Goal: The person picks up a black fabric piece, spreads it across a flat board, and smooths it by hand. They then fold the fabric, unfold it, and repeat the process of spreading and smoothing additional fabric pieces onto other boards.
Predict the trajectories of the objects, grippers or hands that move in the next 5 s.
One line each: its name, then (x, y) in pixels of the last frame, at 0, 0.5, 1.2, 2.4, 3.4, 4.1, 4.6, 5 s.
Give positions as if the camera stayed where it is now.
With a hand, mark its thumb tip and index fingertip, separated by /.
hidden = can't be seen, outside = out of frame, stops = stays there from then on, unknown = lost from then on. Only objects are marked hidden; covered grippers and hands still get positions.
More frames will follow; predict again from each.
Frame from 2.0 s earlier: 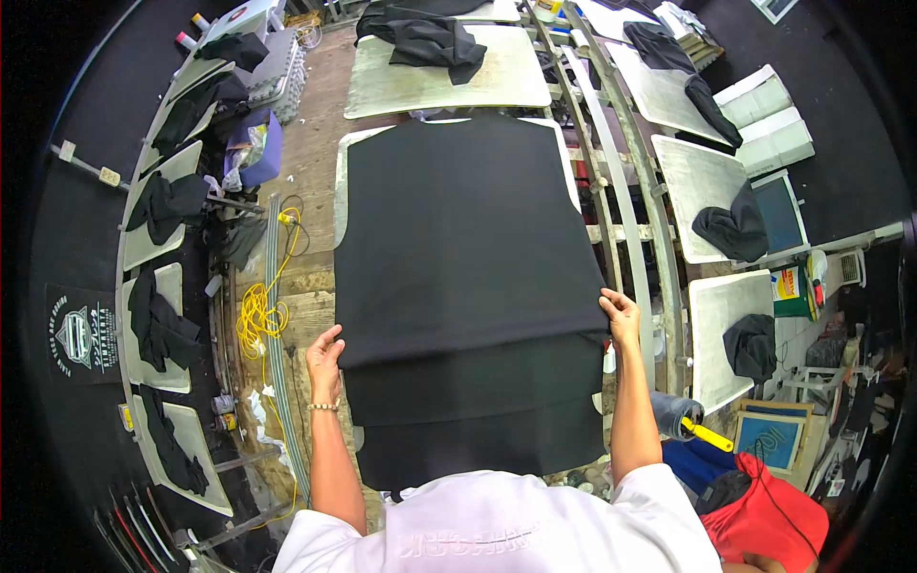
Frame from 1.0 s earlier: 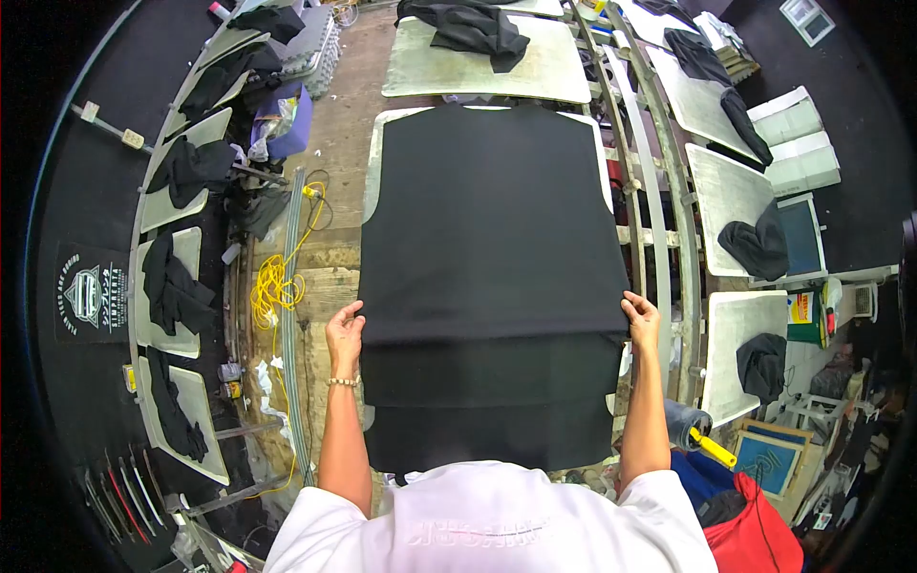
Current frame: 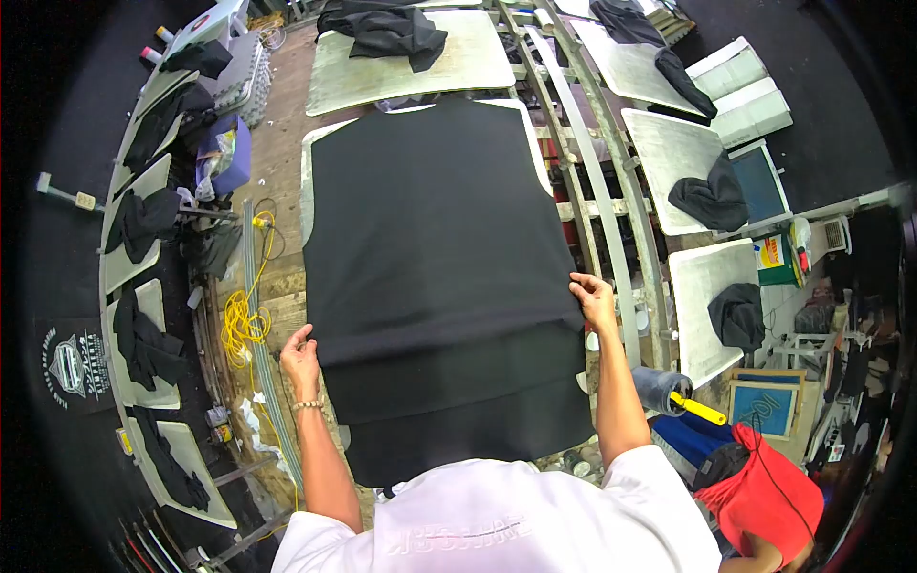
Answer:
black fabric shirt panel: (437, 258) (432, 255) (431, 261) (425, 212) (402, 215) (389, 209) (437, 248) (429, 261)
left hand: (313, 336)/(307, 321) (310, 276)/(309, 279) (306, 276)/(303, 281) (360, 119)/(358, 113) (334, 127)/(331, 120) (297, 199)/(295, 210) (309, 318)/(313, 321) (309, 315)/(309, 323)
right hand: (571, 282)/(571, 271) (564, 244)/(572, 232) (560, 248)/(571, 234) (474, 122)/(477, 107) (367, 116)/(368, 110) (429, 139)/(436, 130) (566, 270)/(571, 274) (574, 268)/(582, 277)

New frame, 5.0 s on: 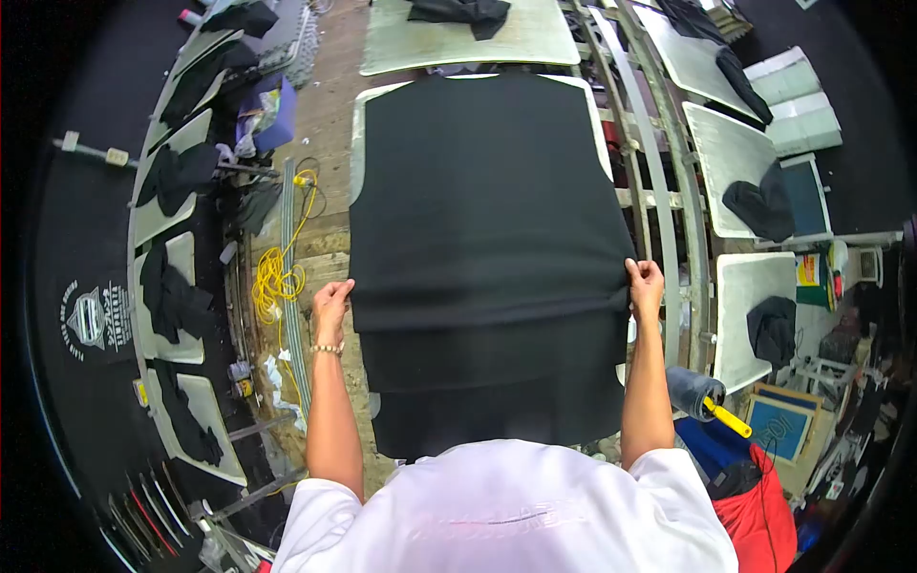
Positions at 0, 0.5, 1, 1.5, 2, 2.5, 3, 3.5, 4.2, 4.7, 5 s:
left hand: (351, 277)/(350, 285) (360, 267)/(348, 268) (360, 271)/(356, 265) (356, 272)/(354, 265) (357, 274)/(354, 267) (357, 276)/(354, 270) (365, 243)/(356, 235) (426, 257)/(420, 254) (370, 315)/(358, 310) (360, 293)/(350, 285) (355, 278)/(350, 278)
right hand: (628, 257)/(634, 267) (626, 256)/(639, 253) (626, 255)/(636, 252) (628, 255)/(634, 256) (628, 257)/(634, 258) (628, 258)/(635, 260) (627, 245)/(636, 245) (574, 250)/(585, 247) (616, 294)/(626, 274) (620, 283)/(628, 281) (624, 275)/(631, 278)

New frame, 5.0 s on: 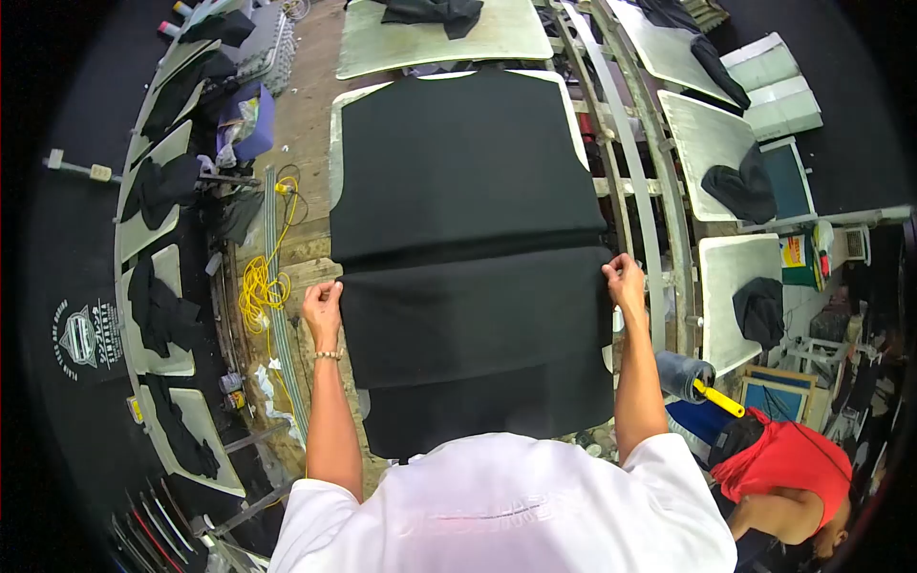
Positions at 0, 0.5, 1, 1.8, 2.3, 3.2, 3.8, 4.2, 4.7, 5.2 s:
black fabric shirt panel: (467, 229) (465, 211) (463, 197) (463, 177) (465, 159) stops
left hand: (338, 279)/(334, 280) (345, 266)/(333, 267) (351, 257)/(345, 261) (367, 258)/(362, 254) (403, 256)/(393, 227) (274, 333)/(277, 331) (405, 126)/(417, 100) (479, 103)/(492, 76) (546, 113)/(568, 92) (541, 154)/(573, 143)
right hand: (605, 262)/(612, 265) (594, 238)/(611, 227) (595, 224)/(599, 224) (568, 243)/(573, 238) (431, 263)/(435, 224) (358, 184)/(389, 157) (357, 180)/(401, 158) (379, 177)/(419, 163) (551, 157)/(585, 162) (580, 193)/(608, 213)

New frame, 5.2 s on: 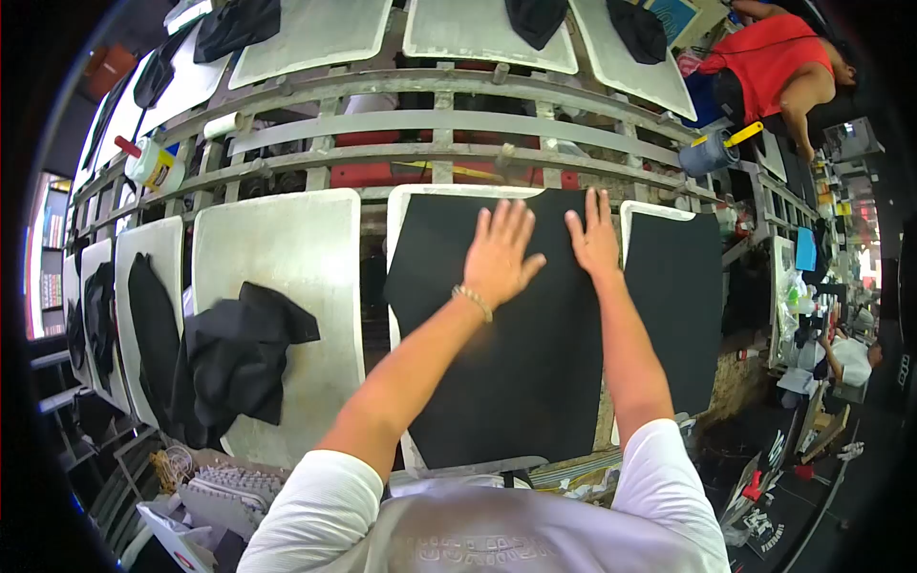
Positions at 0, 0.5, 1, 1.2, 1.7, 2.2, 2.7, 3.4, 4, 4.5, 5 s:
black fabric shirt panel: (244, 355) (244, 355) (244, 355) (244, 355) (241, 358) (238, 363) (153, 455) hidden outside (115, 486) (198, 486)
black fabric piece: (153, 329) (153, 329) (153, 329) (153, 329) (169, 330) (123, 379) (134, 387) stops
left hand: (543, 256)/(528, 210) (422, 392)/(400, 365) (313, 438)/(291, 427) (256, 441)/(248, 435) (162, 377)/(156, 376) (92, 384)/(83, 378) (123, 484)/(102, 472) unknown
right hand: (570, 213)/(592, 188) (499, 361)/(509, 330) unknown

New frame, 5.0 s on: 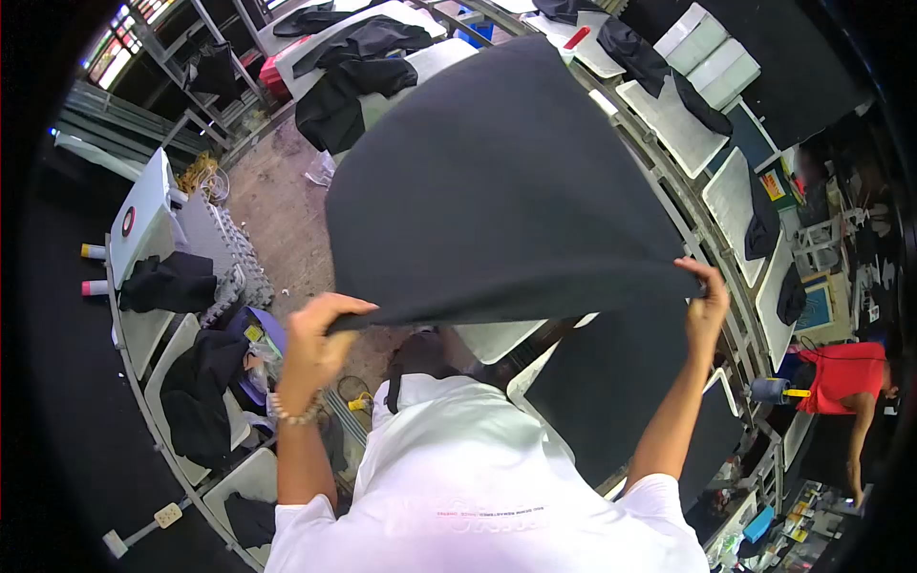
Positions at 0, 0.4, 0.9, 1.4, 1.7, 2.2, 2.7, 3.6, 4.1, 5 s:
black fabric shirt panel: (487, 201) (501, 234) (496, 235) (488, 186) (486, 184) (480, 178) (478, 194) (499, 205) (509, 207) (498, 172)
left hand: (347, 329)/(361, 305) (420, 357)/(421, 346) (405, 344)/(406, 335) (407, 153)/(401, 166) (413, 161)/(405, 163) (407, 164)/(402, 159) (445, 189)/(444, 186) (492, 289)/(491, 284) (527, 307)/(528, 283) (481, 204)/(485, 192)
right hand: (697, 299)/(687, 260) (656, 342)/(649, 318) (655, 351)/(647, 334) (612, 197)/(606, 201) (611, 192)/(599, 199) (618, 186)/(604, 193) (638, 214)/(641, 214) (544, 291)/(551, 277) (554, 320)/(564, 285) (506, 214)/(512, 208)

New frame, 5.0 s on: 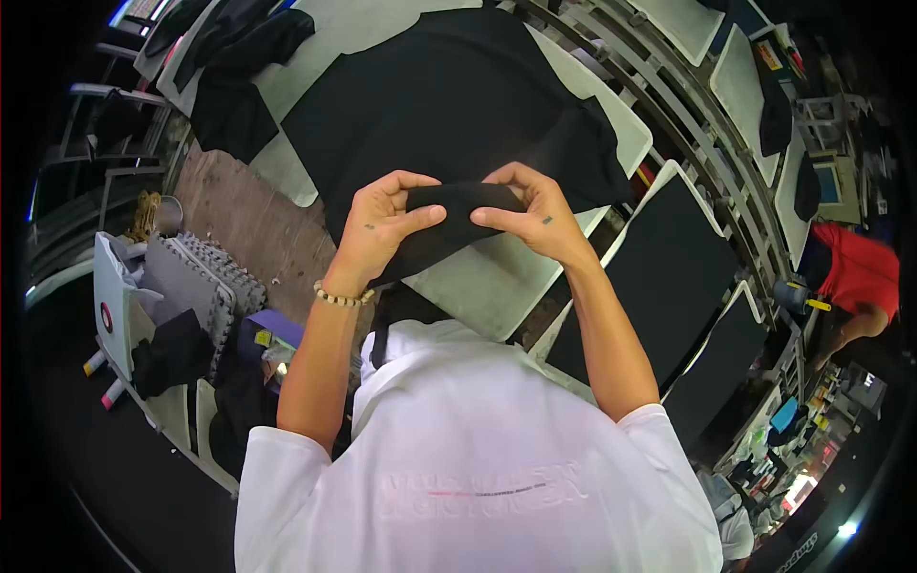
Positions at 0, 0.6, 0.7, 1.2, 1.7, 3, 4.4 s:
black fabric shirt panel: (451, 136) (453, 129) (454, 131) (484, 174) (542, 202) (615, 370) (609, 265)
left hand: (441, 207)/(441, 181) (440, 212)/(437, 186) (443, 213)/(437, 187) (525, 319)/(518, 299) (550, 302)/(561, 293) (286, 239)/(326, 217) (314, 196)/(338, 183)
right hand: (479, 210)/(485, 192) (496, 222)/(498, 192) (496, 224)/(499, 194) (582, 275)/(584, 262) (594, 332)/(594, 322) (719, 496)/(735, 480) (677, 406)/(684, 400)

